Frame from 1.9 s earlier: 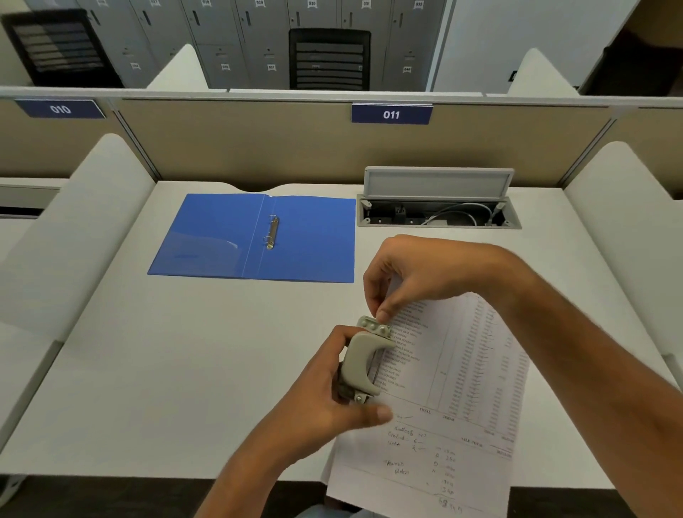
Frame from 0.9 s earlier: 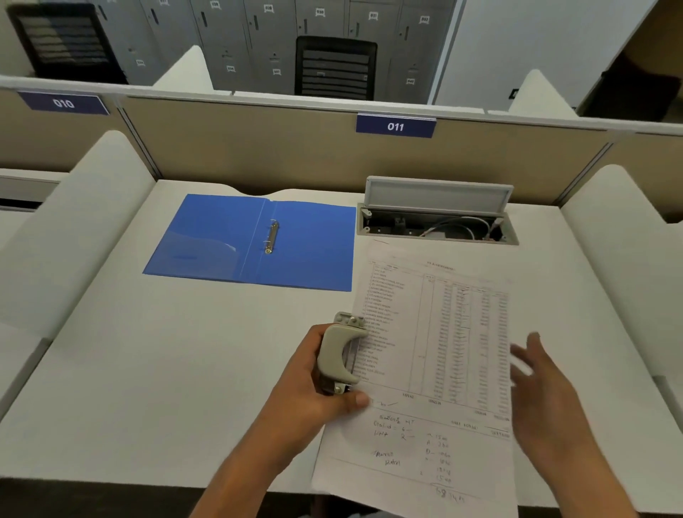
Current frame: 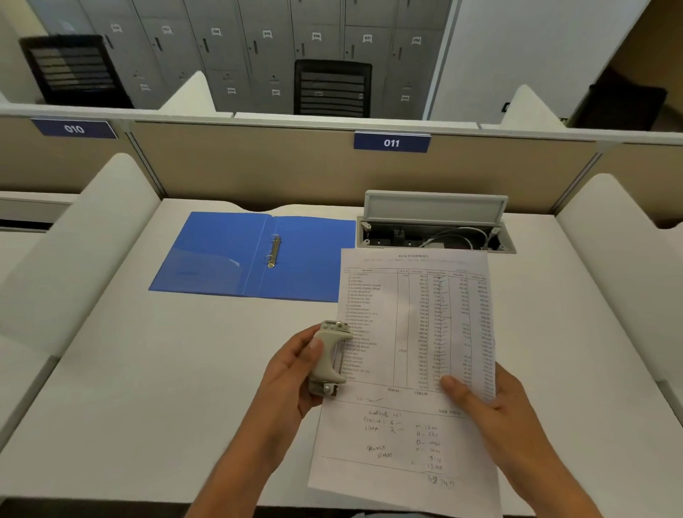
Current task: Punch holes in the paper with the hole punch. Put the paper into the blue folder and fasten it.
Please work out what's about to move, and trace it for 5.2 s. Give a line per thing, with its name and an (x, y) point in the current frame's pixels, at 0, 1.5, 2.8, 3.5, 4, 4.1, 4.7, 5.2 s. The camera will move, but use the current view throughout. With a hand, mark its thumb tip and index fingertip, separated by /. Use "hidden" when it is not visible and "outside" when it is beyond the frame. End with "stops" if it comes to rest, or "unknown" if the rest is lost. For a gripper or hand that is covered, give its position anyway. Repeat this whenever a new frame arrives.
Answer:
grey hole punch: (329, 359) (320, 359) (306, 358) (259, 371) (251, 386) stops
printed paper sheets: (411, 374) (399, 380) (384, 372) (407, 361) (455, 354) (472, 347) (420, 405) (413, 410)
left hand: (318, 336)/(332, 326) (312, 341)/(324, 330) (303, 334)/(316, 328) (262, 352)/(259, 350) (253, 370)/(249, 370) (252, 370)/(247, 372) (346, 379)/(345, 378) (378, 397)/(370, 398)
right hand: (446, 375)/(441, 355) (430, 383)/(429, 356) (419, 365)/(416, 350) (437, 360)/(431, 348) (472, 361)/(469, 345) (483, 359)/(479, 340) (443, 412)/(445, 400) (434, 417)/(436, 403)

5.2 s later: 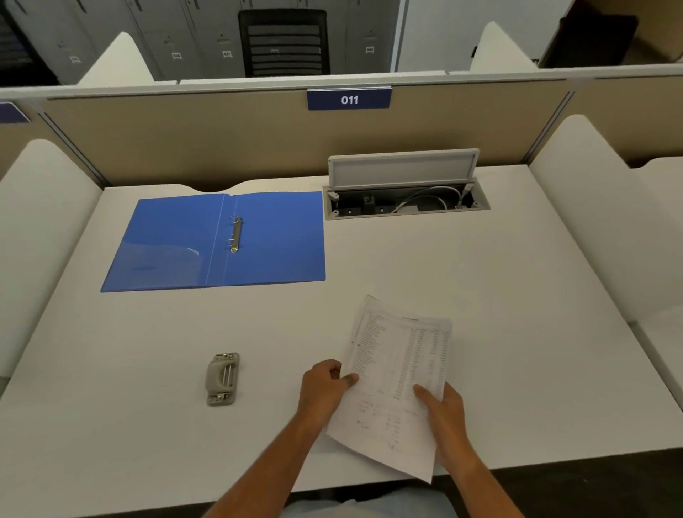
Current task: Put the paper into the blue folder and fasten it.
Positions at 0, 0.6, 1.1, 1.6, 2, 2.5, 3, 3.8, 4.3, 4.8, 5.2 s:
printed paper sheets: (394, 382) (398, 359) (402, 306) (386, 357) (371, 353) (357, 362) (352, 374) (345, 382) (346, 373) (364, 329) hidden
left hand: (357, 375)/(349, 376) (347, 352)/(349, 350) (343, 330)/(337, 310) (339, 364)/(341, 365) (298, 324)/(305, 322) (280, 334)/(285, 329) (271, 346)/(274, 341) (267, 343)/(269, 342) (273, 344)/(268, 334) (250, 316)/(256, 315) unknown
right hand: (414, 387)/(417, 373) (424, 378)/(429, 356) (413, 334)/(426, 308) (390, 360)/(397, 356) (397, 350)/(399, 330) (388, 359)/(391, 333) (378, 375)/(384, 344) (375, 380)/(380, 346) (374, 372)/(380, 341) (390, 342)/(390, 324) unknown

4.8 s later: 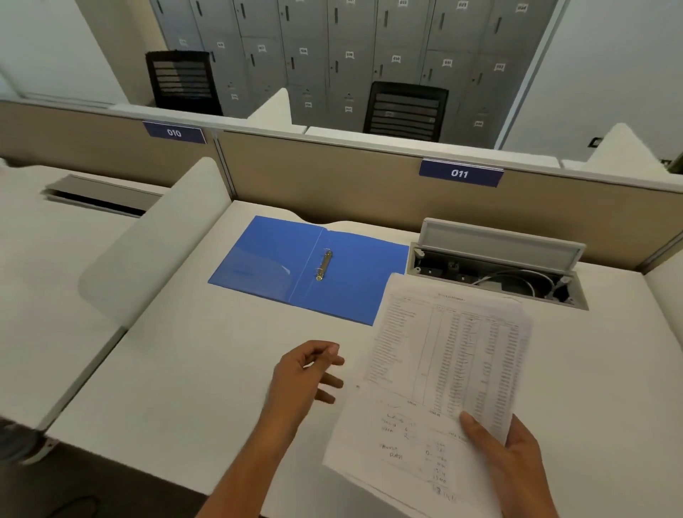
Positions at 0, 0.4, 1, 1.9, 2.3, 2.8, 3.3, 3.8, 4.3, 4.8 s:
blue ring folder: (312, 268) (312, 268) (354, 312) (424, 386) (430, 427) (430, 419) stops
printed paper sheets: (434, 395) hidden hidden (553, 463) (540, 482) (525, 462) (521, 452) stops

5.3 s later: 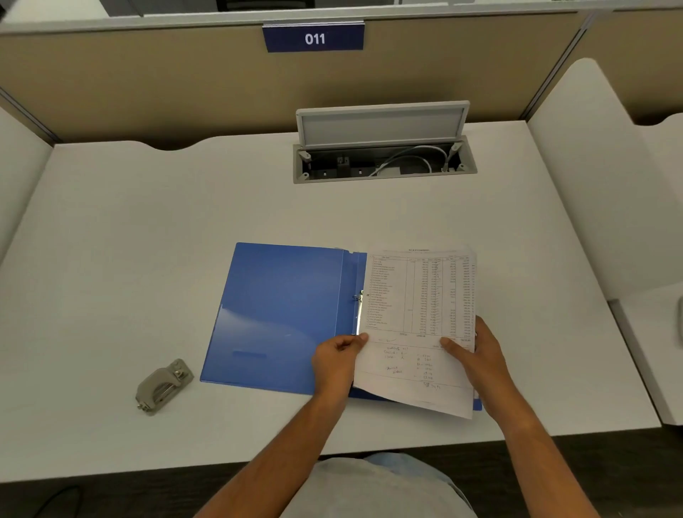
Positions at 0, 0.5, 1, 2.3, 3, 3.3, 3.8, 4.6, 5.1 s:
left hand: (362, 336)/(363, 342) (365, 332)/(368, 339) (375, 335)/(369, 341) (364, 337)/(360, 334) (367, 331)/(362, 333) (368, 332)/(360, 333) (369, 333)/(363, 330) (369, 294)/(362, 295) (371, 336)/(367, 327)
right hand: (441, 337)/(455, 310) (448, 346)/(457, 333) (455, 345)/(469, 332) (447, 340)/(456, 330) (452, 333)/(460, 316) (451, 339)/(459, 318) (450, 332)/(460, 315) (452, 328)/(461, 310) (454, 342)/(468, 326)

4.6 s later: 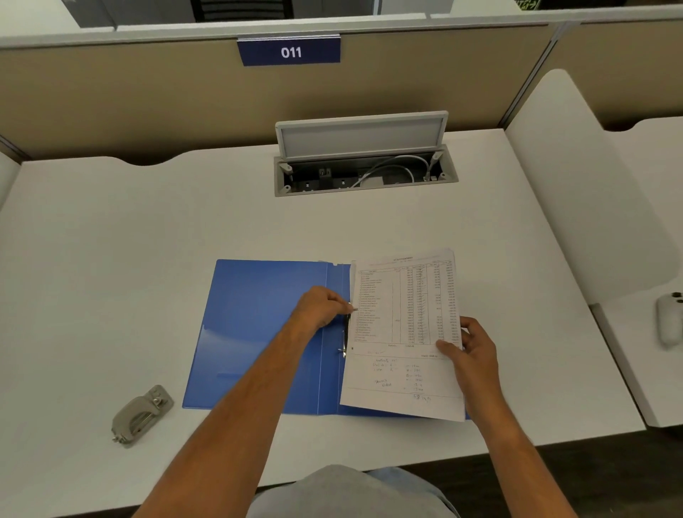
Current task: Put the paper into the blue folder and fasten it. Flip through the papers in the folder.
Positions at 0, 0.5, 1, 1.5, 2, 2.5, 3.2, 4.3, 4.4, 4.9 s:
left hand: (354, 309)/(347, 309) (357, 352)/(353, 343) (353, 352)/(345, 343) (345, 352)/(344, 343) (352, 355)/(350, 350) (350, 353)/(344, 345) (336, 350)/(338, 348) (335, 375)/(317, 324) (334, 377)/(317, 326) (325, 370)/(310, 321)
right hand: (437, 341)/(446, 323) (441, 354)/(454, 337) (410, 356)/(415, 344) (434, 365)/(438, 357) (444, 362)/(450, 355) (457, 366)/(463, 356) (355, 343)/(358, 348) (445, 375)/(465, 363) (447, 380)/(467, 371) (448, 365)/(454, 368)

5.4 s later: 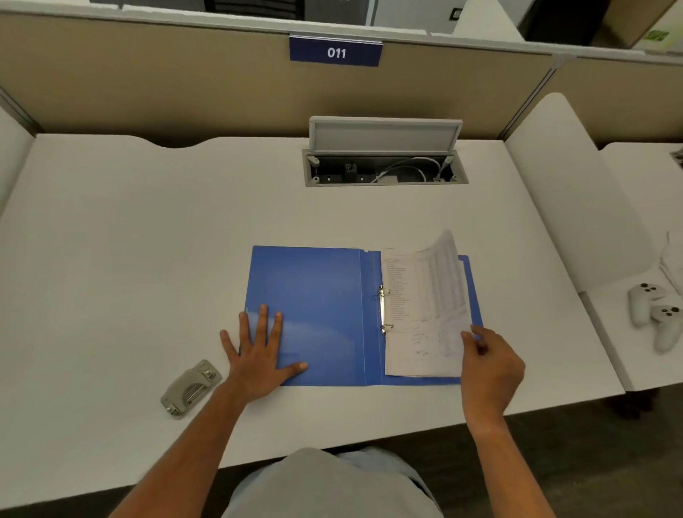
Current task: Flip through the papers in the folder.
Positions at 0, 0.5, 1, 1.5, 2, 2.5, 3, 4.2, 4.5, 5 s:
printed paper sheets: (427, 310) (429, 307) (396, 313) (388, 316) (384, 319) (391, 316) stops
left hand: (307, 361)/(276, 315) (307, 371)/(277, 313) (312, 360)/(266, 308) (294, 369)/(275, 311) (309, 379)/(275, 309) (308, 379)/(274, 311) (305, 388)/(275, 308) stops
right hand: (467, 335)/(470, 333) (469, 336)/(481, 336) (310, 333)/(315, 328) (456, 335)/(467, 331) (468, 354)/(486, 349) (467, 346)/(482, 341) (346, 342)/(352, 334) (398, 319)/(405, 326) (384, 332)/(383, 334) (459, 345)/(477, 340)

